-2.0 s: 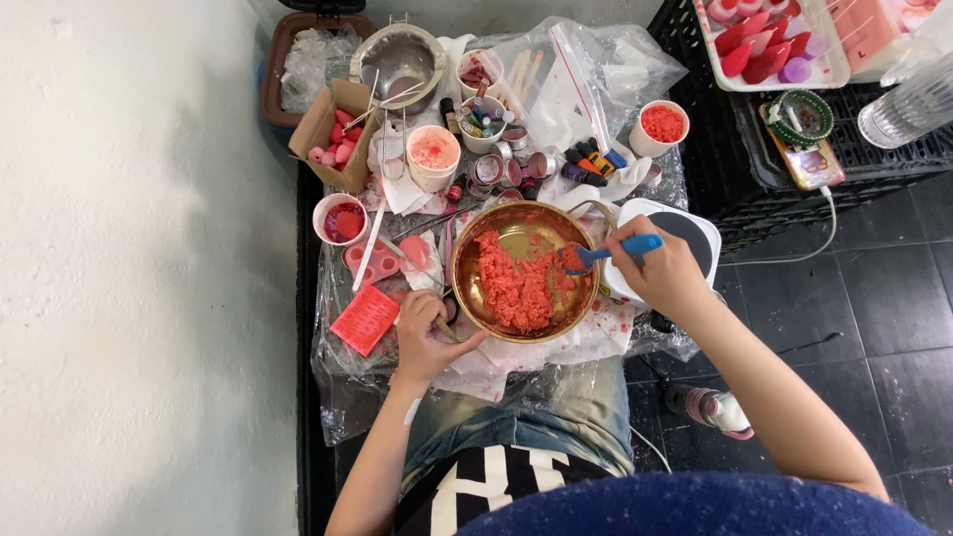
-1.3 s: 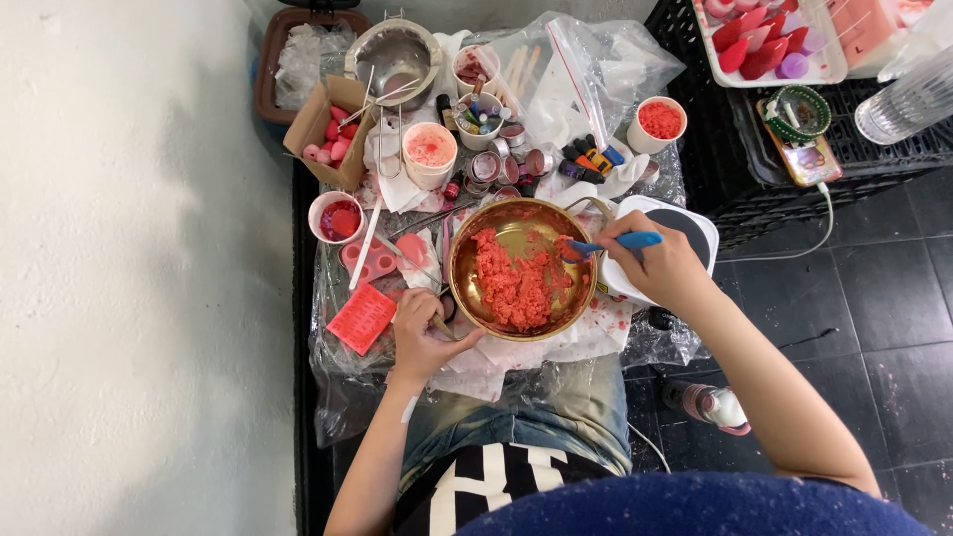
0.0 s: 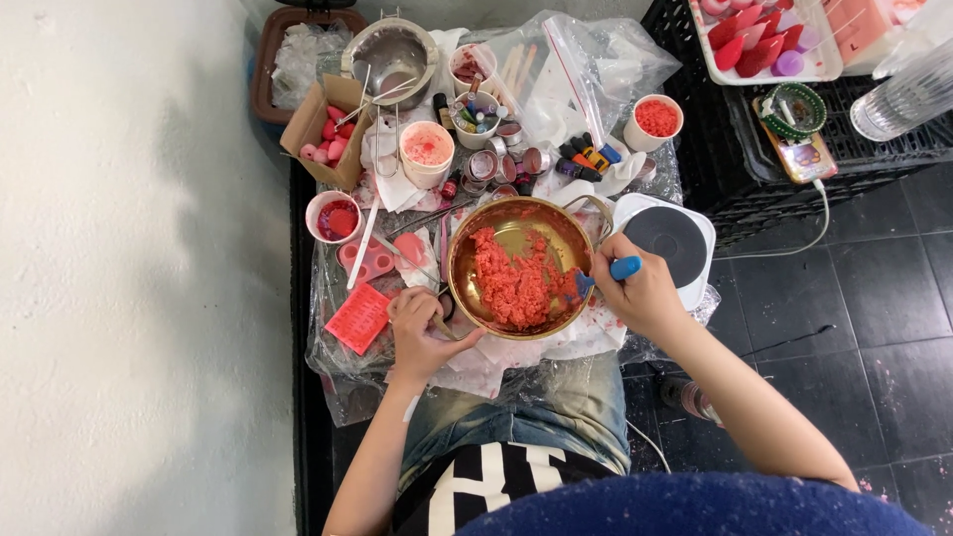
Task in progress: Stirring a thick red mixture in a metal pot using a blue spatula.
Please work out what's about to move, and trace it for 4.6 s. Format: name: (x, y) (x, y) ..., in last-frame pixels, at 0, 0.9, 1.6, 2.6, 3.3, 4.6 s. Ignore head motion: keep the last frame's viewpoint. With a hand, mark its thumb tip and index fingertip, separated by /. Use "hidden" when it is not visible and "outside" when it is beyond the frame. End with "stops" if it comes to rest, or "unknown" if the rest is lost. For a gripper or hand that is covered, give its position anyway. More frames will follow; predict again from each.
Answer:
blue spatula: (605, 275) (618, 268) (636, 252) (587, 238) (602, 261) (612, 279)
small wooden stick: (386, 244) (386, 244) (386, 244) (386, 244) (386, 244) (460, 276)
left hand: (481, 329)/(435, 334) (485, 327)/(439, 296) (575, 311)/(567, 306) (477, 273)/(452, 232) (465, 304)/(451, 277) (459, 291)/(460, 275)
right hand: (595, 259)/(604, 263) (643, 237)/(633, 253) (659, 233)/(647, 240) (583, 235)/(585, 229) (636, 249)/(625, 252) (661, 273)/(649, 280)

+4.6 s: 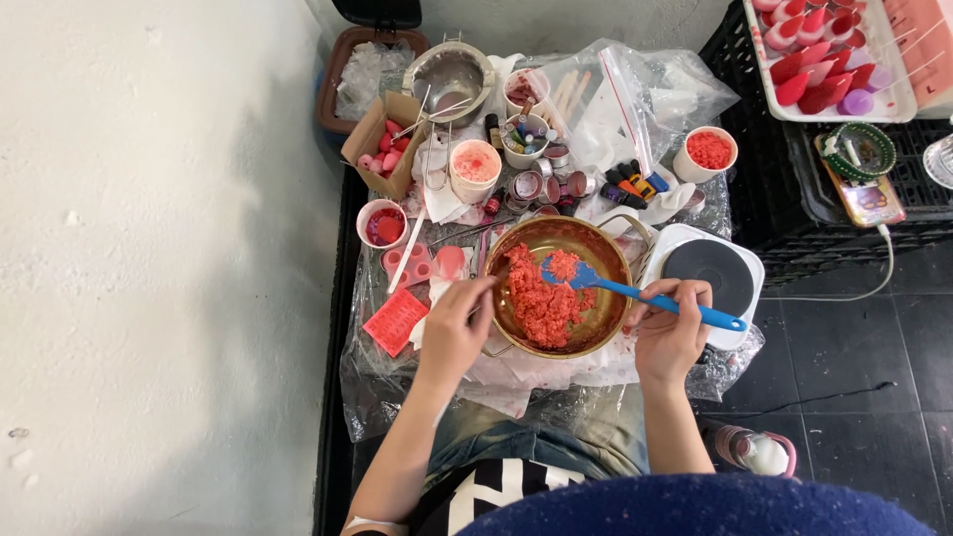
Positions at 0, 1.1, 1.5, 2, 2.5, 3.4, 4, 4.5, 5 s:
blue spatula: (642, 295) (635, 307) (641, 304) (638, 305) (620, 313) (621, 323) (607, 325) (604, 317) (633, 313)
small wooden stick: (493, 280) (518, 278) (537, 302) (521, 274) (548, 294) (557, 302) (522, 282) (536, 294) (525, 276)
left hand: (491, 295)/(493, 280) (506, 293)/(512, 283) (525, 314)/(533, 301) (503, 290)/(508, 278) (527, 311)/(531, 299) (540, 320)/(544, 311) (512, 294)/(514, 286) (527, 308)/(529, 300) (506, 296)/(509, 286)
right hand: (692, 292)/(680, 299) (693, 297)/(678, 304) (696, 298)/(682, 306) (695, 305)/(677, 309) (674, 334)/(648, 343) (665, 341)/(643, 355) (634, 344)/(634, 336) (626, 343)/(617, 341) (654, 337)/(659, 328)

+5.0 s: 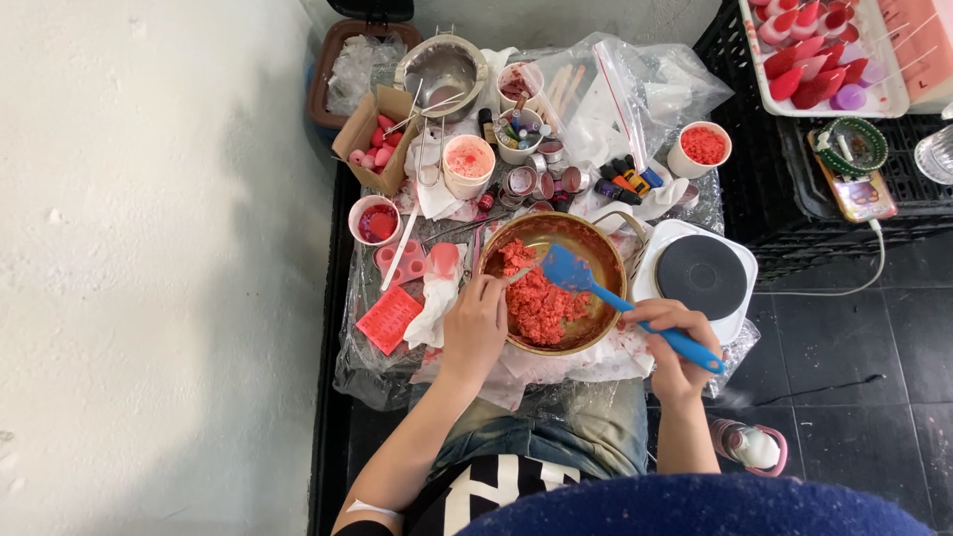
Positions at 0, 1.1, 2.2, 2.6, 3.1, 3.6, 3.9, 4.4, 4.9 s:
blue spatula: (628, 310) (605, 306) (610, 341) (604, 332) (575, 309) (593, 291) (611, 293) (606, 296) (588, 310)
small wooden stick: (520, 274) (504, 288) hidden hidden hidden hidden hidden hidden hidden
left hand: (501, 293)/(504, 284) (497, 303)/(502, 288) (480, 320)/(455, 284) (503, 342)/(469, 295) stops
right hand: (650, 334)/(655, 325) (616, 325)/(619, 326) (623, 333)/(619, 341) (618, 319)/(607, 326) (588, 304)/(583, 314) (615, 279)/(603, 289) (631, 276)/(616, 291) (620, 286)/(609, 298) (605, 299)/(595, 307)

